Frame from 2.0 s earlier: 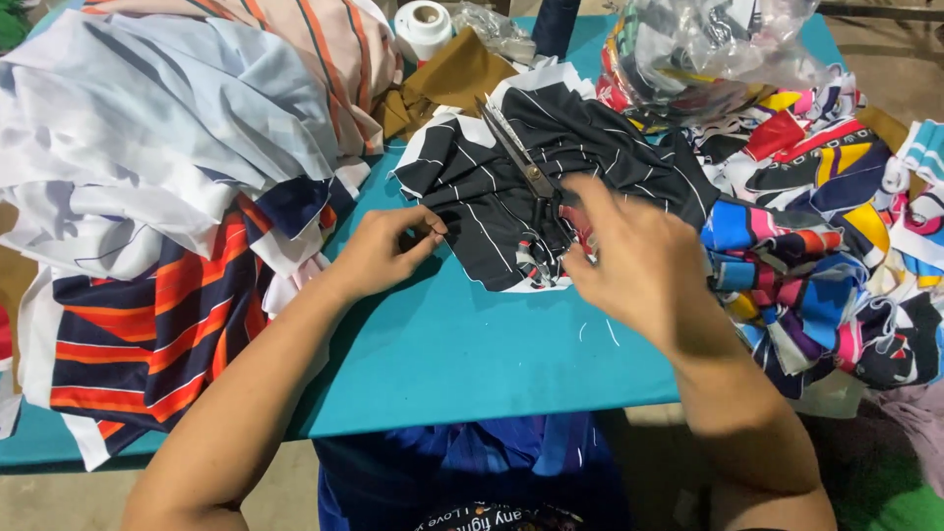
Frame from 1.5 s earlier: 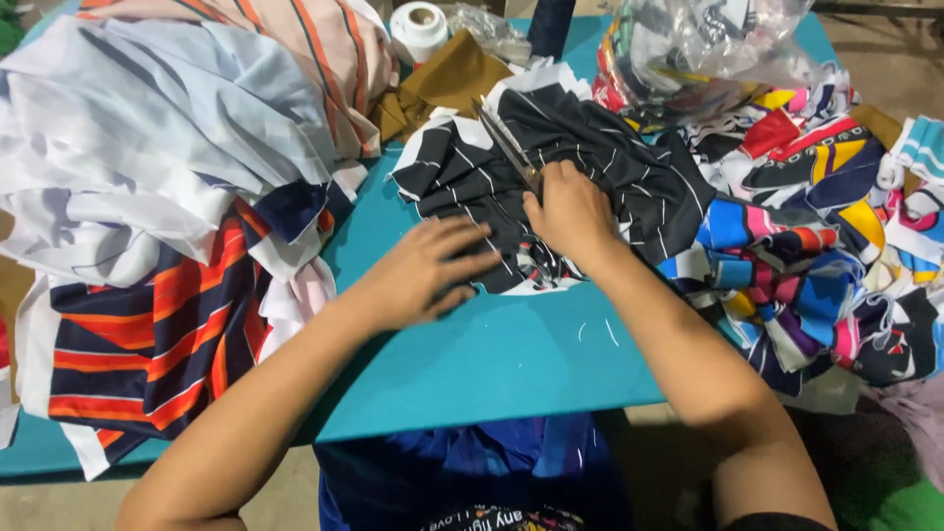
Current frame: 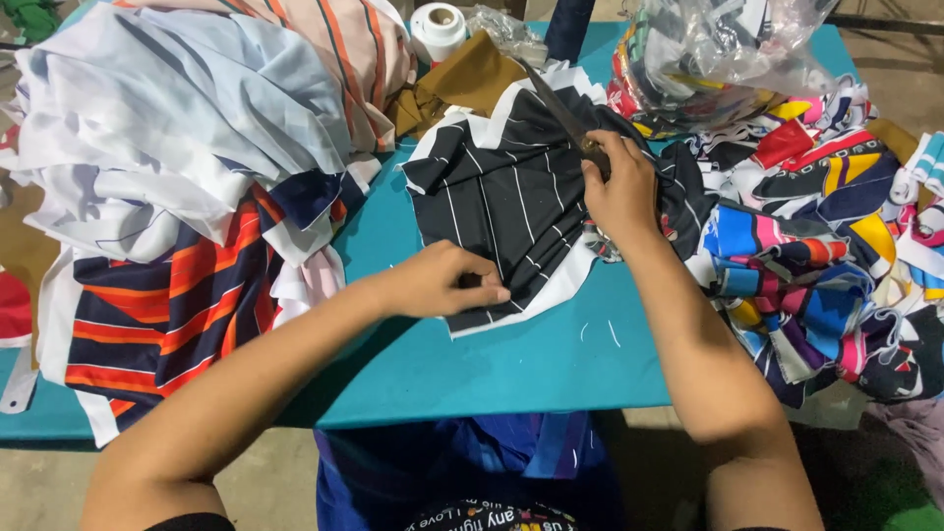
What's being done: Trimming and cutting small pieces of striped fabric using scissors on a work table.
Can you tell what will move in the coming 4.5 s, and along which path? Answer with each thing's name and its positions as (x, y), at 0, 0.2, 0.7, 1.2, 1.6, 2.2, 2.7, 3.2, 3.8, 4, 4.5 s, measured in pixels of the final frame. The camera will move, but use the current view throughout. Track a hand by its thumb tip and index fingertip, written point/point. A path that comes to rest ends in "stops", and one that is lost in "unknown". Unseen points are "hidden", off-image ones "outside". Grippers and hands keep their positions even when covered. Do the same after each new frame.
large scissors with cloth-wrapped handles: (588, 149) (585, 152) (589, 141) (532, 160) (571, 166) (587, 155) (473, 206) (478, 201) (473, 194) (465, 192) (479, 191)
black fabric with white pinstripes: (538, 199) (540, 204) (527, 204) (516, 201) (519, 193) (531, 184) (529, 162) stops
left hand: (506, 291)/(491, 302) (470, 207)/(488, 173) (439, 74)/(429, 34) (447, 184)/(438, 171) (423, 135)/(425, 122) (450, 196)/(461, 158) (495, 188)/(505, 183) (479, 181)/(495, 204) (461, 168)/(488, 189) (455, 163)/(484, 184) (464, 165)/(496, 180)
right hand: (588, 161)/(590, 138) (583, 166)/(585, 143) (587, 159)/(588, 131) (535, 178)/(529, 155) (573, 182)/(569, 159) (590, 171)/(591, 151) (490, 223)/(492, 191) (551, 225)/(516, 191) (536, 239)/(516, 198) (526, 265)/(490, 168) (530, 256)/(516, 210)

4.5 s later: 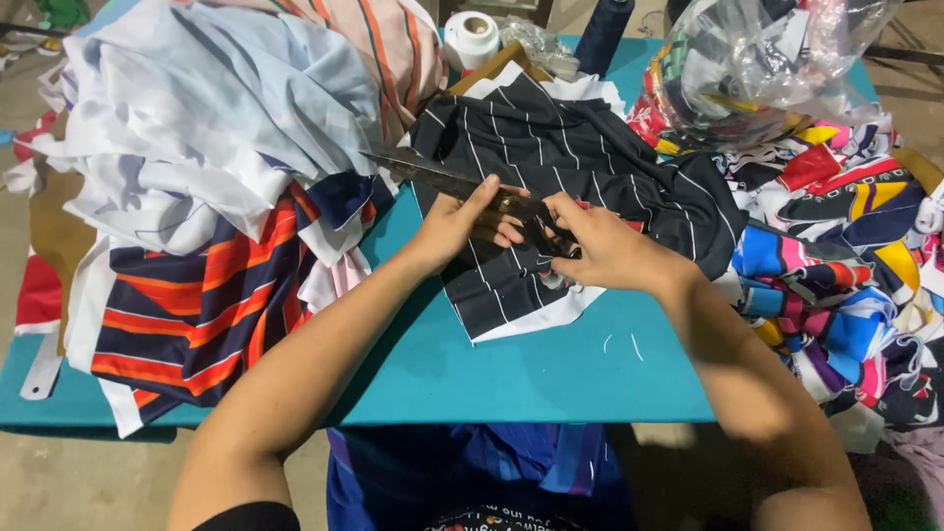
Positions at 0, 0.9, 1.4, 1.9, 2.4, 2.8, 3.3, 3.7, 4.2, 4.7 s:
large scissors with cloth-wrapped handles: (509, 201) (630, 127) (574, 156) (600, 136) (596, 140) (604, 138) (604, 139) (581, 157) (619, 145) (625, 130)
black fabric with white pinstripes: (561, 174) (558, 197) (552, 191) (551, 179) (556, 175) (560, 173) (557, 171) (555, 181) (555, 188) (556, 199)
left hand: (497, 174)/(525, 190) (486, 218)/(477, 179) (487, 211)/(475, 184) (502, 208)/(477, 200) (466, 195)/(490, 157) (517, 217)/(516, 142) (512, 225)/(530, 208) (510, 258)/(535, 213) (512, 293)/(553, 273) (481, 260)/(486, 264)
right hand: (554, 266)/(543, 221) (619, 200)/(648, 177) (562, 210)/(591, 181) (600, 207)/(618, 174) (597, 207)/(621, 173) (610, 215)/(625, 175) (585, 205)/(617, 174) (604, 230)/(608, 193) (630, 224)/(636, 181) (606, 193)/(640, 165)

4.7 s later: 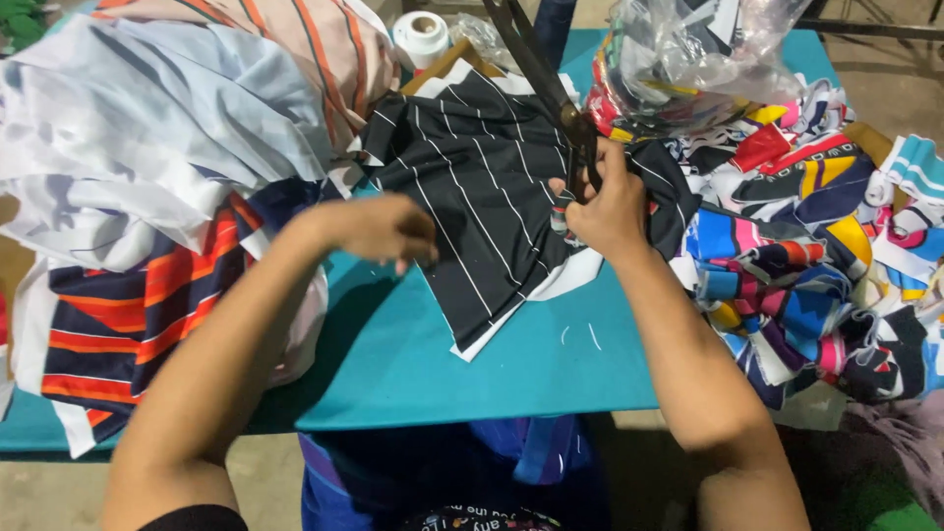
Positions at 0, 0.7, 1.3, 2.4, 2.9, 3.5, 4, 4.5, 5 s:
large scissors with cloth-wrapped handles: (571, 118) (597, 111) (538, 130) (555, 122) (563, 122) (565, 119) (561, 121) (566, 118) (538, 133)
black fabric with white pinstripes: (509, 192) (511, 201) (501, 199) (508, 190) (513, 192) (513, 174) (510, 163) (508, 161) (497, 159)
left hand: (433, 257)/(441, 260) (502, 103)/(489, 98) (431, 121)/(404, 90) (478, 80)/(467, 46) (463, 85)/(467, 93) (424, 139)/(437, 65) (417, 117)/(410, 99) (435, 181)/(416, 173) (448, 239)/(464, 238)
right hand: (558, 183)/(588, 152) (566, 167)/(604, 142) (534, 200)/(558, 157) (540, 187)/(569, 157) (537, 188)/(571, 157) (545, 185)/(578, 156) (545, 186)/(575, 161) (542, 182)/(573, 155) (532, 203)/(556, 170)

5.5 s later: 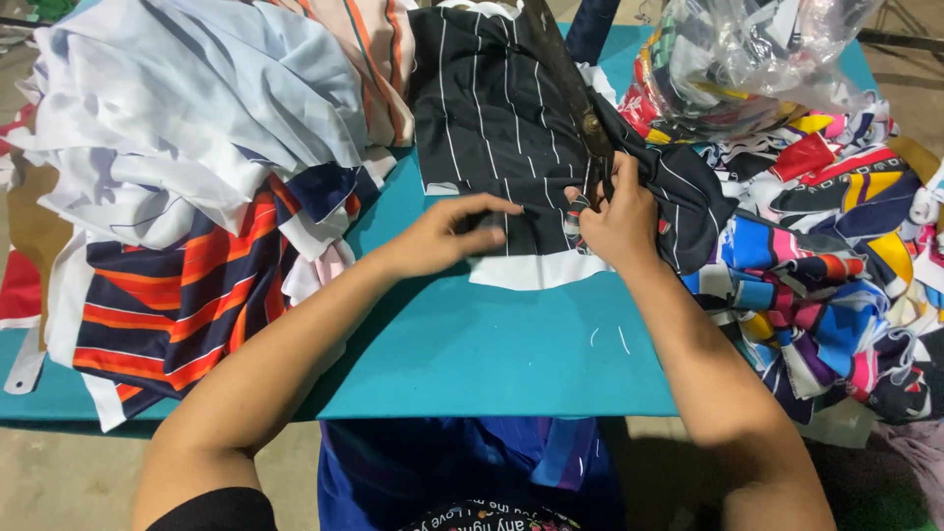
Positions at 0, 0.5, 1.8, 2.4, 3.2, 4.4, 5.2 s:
large scissors with cloth-wrapped handles: (592, 125) (627, 107) (569, 300) (540, 305) (519, 290) stops
black fabric with white pinstripes: (531, 150) (531, 146) (549, 142) (551, 142) (547, 146) stops
left hand: (502, 239)/(520, 216) (503, 254)/(525, 245) (490, 178)/(500, 158) (495, 198)/(495, 145) (498, 211)/(493, 137) (494, 219)/(498, 134) (493, 221)/(497, 133)
right hand: (574, 193)/(605, 167) (585, 175)/(622, 146) (599, 313)/(552, 320) (566, 377)/(532, 322) (516, 361)/(509, 313) (514, 352)/(505, 317) (508, 353)/(504, 313)

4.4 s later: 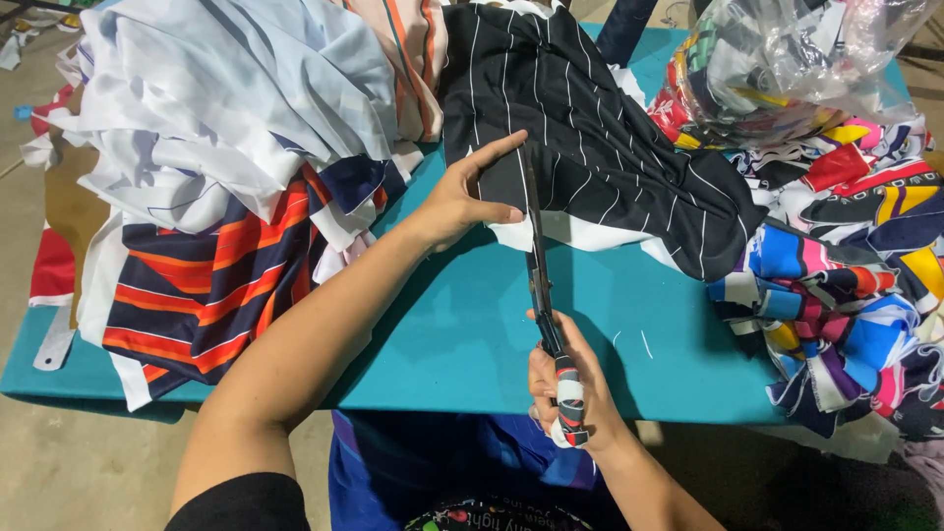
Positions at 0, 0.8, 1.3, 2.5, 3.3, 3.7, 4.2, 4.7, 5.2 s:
left hand: (520, 220)/(527, 135) (519, 221)/(527, 133) (510, 173)/(517, 135) (514, 210)/(521, 127) (508, 197)/(515, 126) (514, 211)/(518, 125) (504, 192)/(513, 127) (512, 184)/(520, 132) (513, 210)/(518, 129)

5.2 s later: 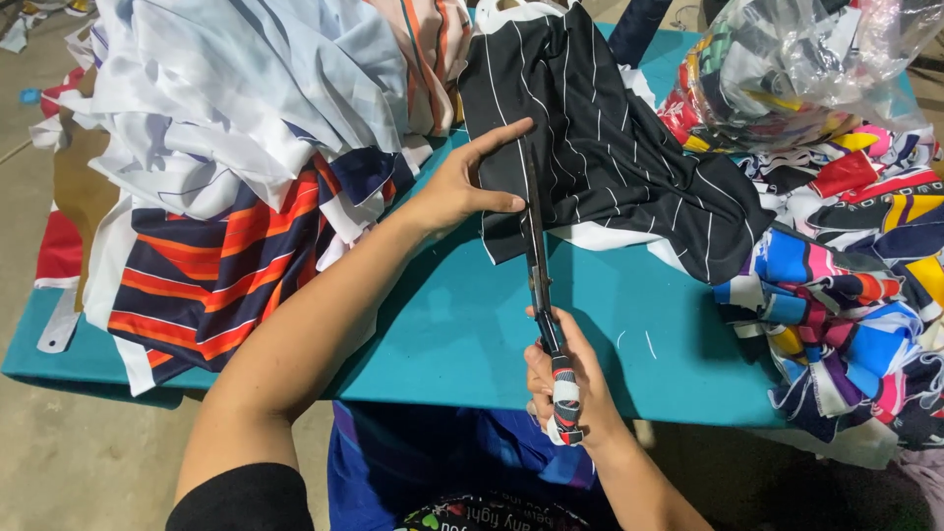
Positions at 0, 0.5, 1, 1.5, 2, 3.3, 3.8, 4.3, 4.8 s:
black fabric with white pinstripes: (586, 152) (586, 152) (588, 155) (588, 156) (590, 158) (591, 161) (596, 170) stops
left hand: (522, 207)/(530, 126) (516, 184)/(523, 122) (523, 207)/(530, 127) (518, 196)/(527, 125) (521, 191)/(530, 127) (513, 172)/(525, 128) (520, 200)/(530, 124) (516, 197)/(526, 121) (510, 182)/(524, 126)

